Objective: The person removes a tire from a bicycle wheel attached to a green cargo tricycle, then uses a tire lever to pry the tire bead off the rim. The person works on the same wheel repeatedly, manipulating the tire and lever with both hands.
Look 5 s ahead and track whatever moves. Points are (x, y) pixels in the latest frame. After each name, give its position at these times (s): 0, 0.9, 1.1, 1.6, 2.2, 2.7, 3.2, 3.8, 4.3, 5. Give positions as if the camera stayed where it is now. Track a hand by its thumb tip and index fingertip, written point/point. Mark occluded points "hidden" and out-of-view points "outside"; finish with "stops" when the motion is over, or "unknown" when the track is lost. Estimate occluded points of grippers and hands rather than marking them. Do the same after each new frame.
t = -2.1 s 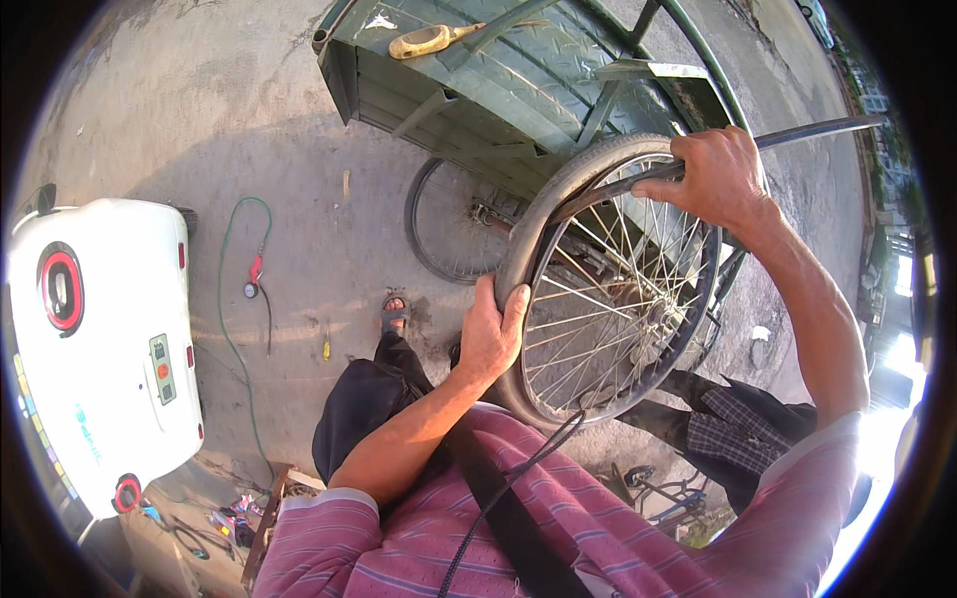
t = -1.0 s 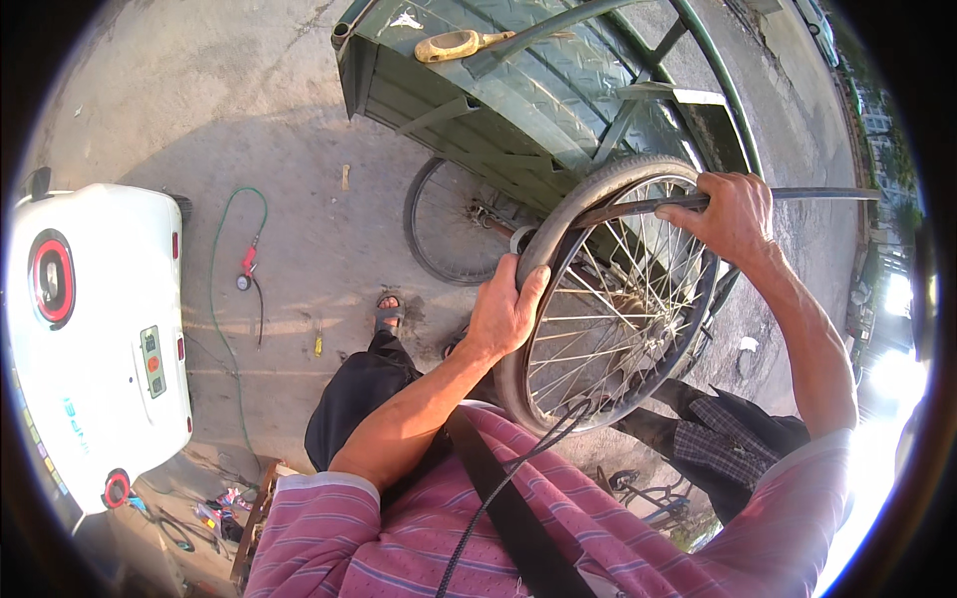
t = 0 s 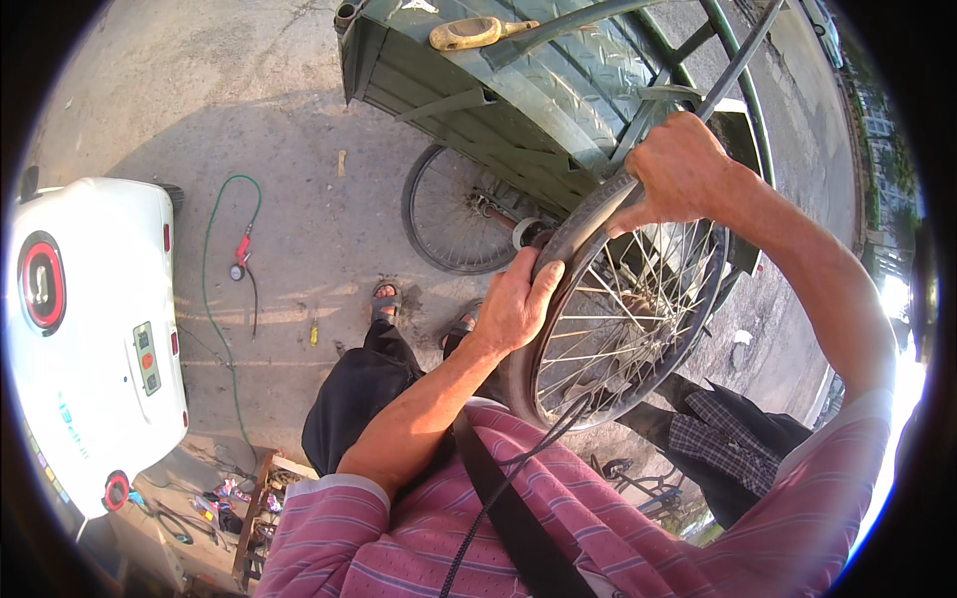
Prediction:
long metal tire lever: (685, 132) (735, 107) (719, 104) (750, 227) (755, 194) (718, 131) (748, 236) (737, 140) (748, 221) (754, 140)
left hand: (559, 263)/(544, 270) (565, 261)/(546, 258) (566, 261)/(548, 258) (549, 261)/(542, 274) (543, 312)/(527, 294) (567, 318)/(535, 298) (573, 302)/(535, 280) (570, 301)/(544, 279) (594, 257)/(561, 231) (554, 264)/(526, 265)
right hand: (621, 236)/(667, 186) (678, 169)/(731, 136) (668, 179)/(713, 133) (667, 250)/(714, 229) (682, 218)/(727, 210) (654, 205)/(703, 165) (669, 243)/(714, 230) (660, 196)/(715, 165) (681, 216)/(718, 218) (665, 187)/(721, 165)

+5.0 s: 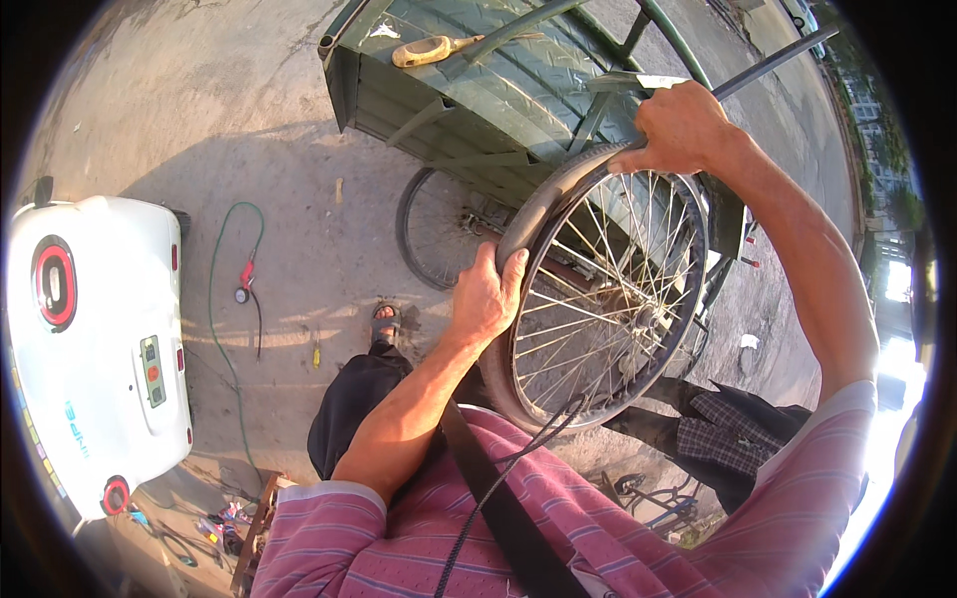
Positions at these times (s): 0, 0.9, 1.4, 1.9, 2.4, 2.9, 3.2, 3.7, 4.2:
long metal tire lever: (697, 108) (693, 123) (708, 226) (714, 141) (688, 91) (700, 195) (685, 125) (680, 187) (656, 119)
left hand: (522, 251)/(498, 258) (511, 228)/(510, 241) (500, 207)/(516, 214) (516, 276)/(493, 272) (522, 269)/(500, 269) (523, 270)/(507, 274) (520, 270)/(499, 273) (503, 268)/(503, 281) (504, 264)/(495, 280)
right hand: (616, 166)/(671, 139) (609, 202)/(664, 177) (619, 234)/(670, 229) (636, 188)/(688, 167) (626, 158)/(676, 128) (642, 209)/(677, 199) (619, 177)/(665, 153) (611, 221)/(656, 196) (592, 196)/(646, 157)

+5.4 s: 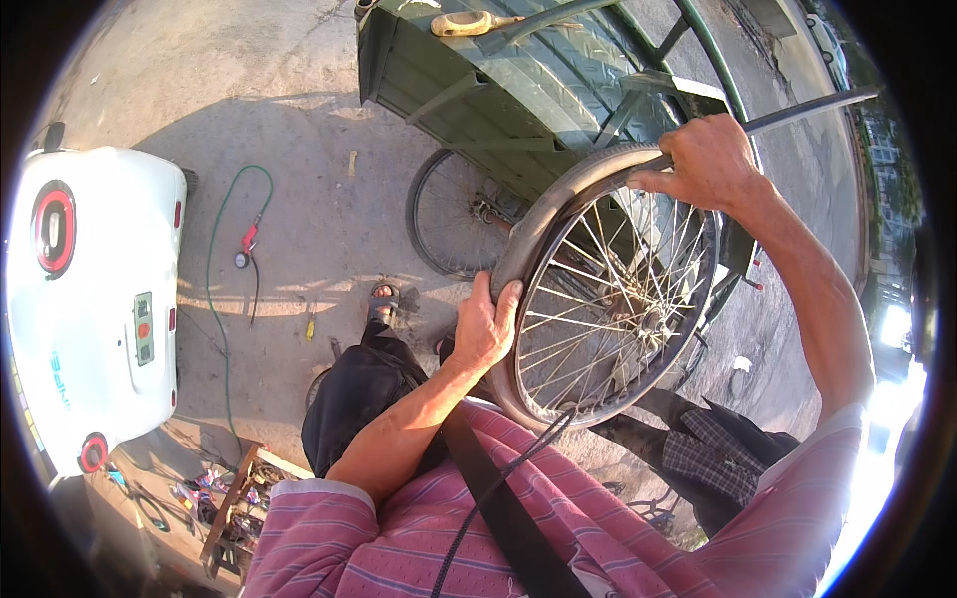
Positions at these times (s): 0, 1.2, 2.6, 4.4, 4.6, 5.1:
long metal tire lever: (718, 141) (727, 194) (713, 138) (730, 212) (736, 167) (663, 94)
left hand: (515, 285)/(498, 280) (541, 250)/(522, 256) (538, 221)/(532, 233) (535, 243)/(522, 253) (540, 243)/(518, 248) (533, 243)/(520, 256)
right hand: (637, 189)/(689, 169) (652, 209)/(694, 202) (626, 208)/(680, 181) (647, 214)/(693, 214) (646, 194)/(693, 186) (602, 193)/(651, 150)

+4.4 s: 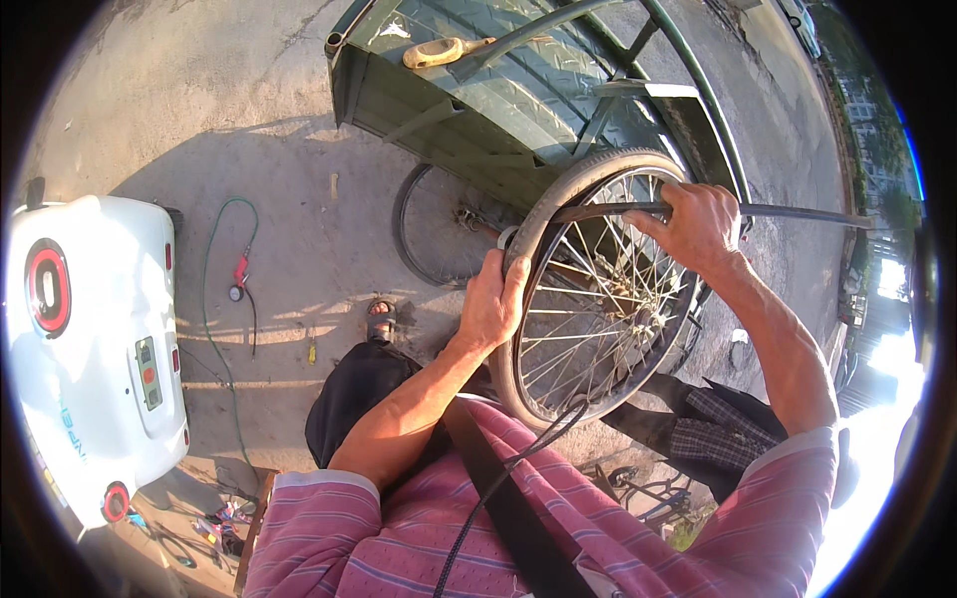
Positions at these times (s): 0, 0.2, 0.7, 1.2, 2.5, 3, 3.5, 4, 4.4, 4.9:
long metal tire lever: (706, 208) (709, 164) (633, 104) (705, 226) (699, 160) (677, 120) (693, 150) (716, 180) (710, 153) (654, 64)
left hand: (522, 259)/(510, 267) (527, 258)/(506, 263) (520, 259)/(508, 271) (505, 232)/(514, 245) (523, 268)/(514, 271) (518, 264)/(506, 267) (527, 262)/(518, 258) (536, 246)/(507, 241) (516, 288)/(493, 282) (514, 282)/(493, 275)
right hand: (626, 219)/(670, 212) (623, 200)/(669, 186) (581, 206)/(624, 159) (606, 247)/(654, 230) (618, 203)/(663, 184) (608, 184)/(650, 154) (602, 227)/(640, 188) (609, 216)/(649, 192) (612, 210)/(657, 185) (593, 176)/(625, 132)

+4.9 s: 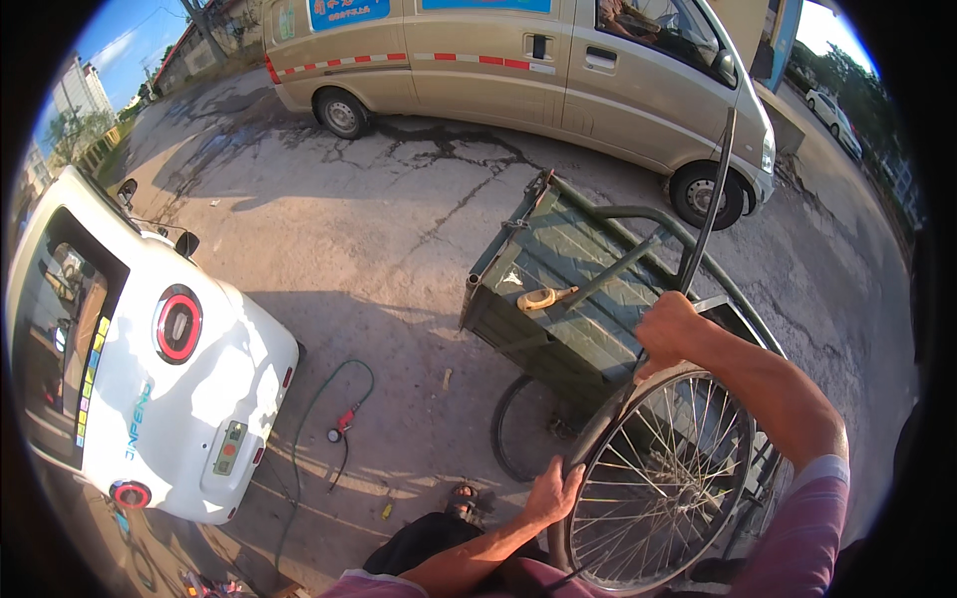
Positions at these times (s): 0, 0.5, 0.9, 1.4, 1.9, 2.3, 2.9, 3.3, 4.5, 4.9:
long metal tire lever: (683, 287) (745, 368) (700, 321) (704, 378) (722, 387) (711, 348) (709, 390) (718, 376) (704, 397) (703, 373)
spoked wheel with tire: (652, 478) (655, 476) (651, 471) (637, 469) (643, 476) (642, 479) (639, 476) (643, 476) (630, 475) (641, 478)
left hand: (581, 467)/(567, 463) (588, 450)/(572, 449) (584, 453)/(571, 449) (569, 452)/(574, 460) (585, 438)/(581, 438) (578, 473)/(564, 466) (577, 461)/(574, 460) (586, 455)/(575, 445) (571, 444)/(578, 451) (575, 447)/(576, 455)
right hand: (641, 384)/(667, 346) (665, 402)/(700, 389) (647, 391)/(681, 361) (634, 433)/(667, 405) (643, 427)/(679, 403) (644, 404)/(681, 375) (642, 431)/(679, 408) (645, 419)/(684, 398) (637, 437)/(671, 413) (632, 434)/(670, 406)

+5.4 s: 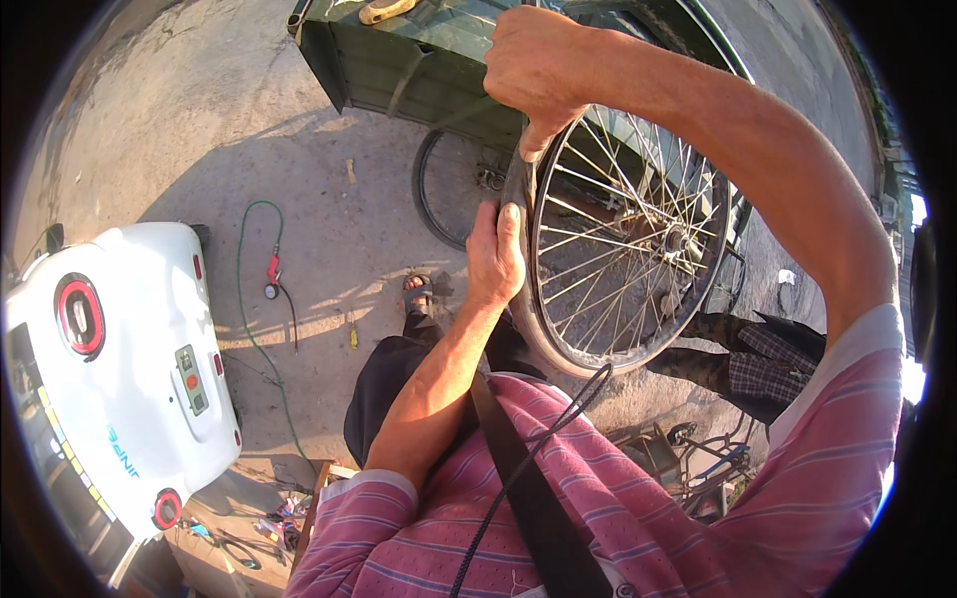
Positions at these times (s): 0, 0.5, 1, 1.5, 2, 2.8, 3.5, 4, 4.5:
long metal tire lever: (531, 45) (627, 51) (562, 47) (622, 47) (699, 56) (688, 33) (811, 180) (607, 353) (605, 347)
spoked wheel with tire: (618, 232) (614, 226) (606, 230) (620, 219) (624, 205) (622, 182) (621, 194) (628, 211) (641, 229)
left hand: (509, 206)/(510, 210) (503, 195)/(508, 205) (514, 193)/(517, 204) (517, 181)/(514, 189) (542, 145)/(532, 164) (547, 142)/(541, 159) (548, 120)/(545, 142) (523, 181)/(507, 187) (565, 268)/(548, 259)
right hand: (536, 147)/(554, 96) (564, 149)/(596, 107) (551, 161)/(579, 106) (574, 167)/(604, 115) (629, 126)/(656, 94) (619, 106)/(650, 84) (767, 158)/(793, 188) (621, 333)/(588, 362) (608, 343)/(583, 361)

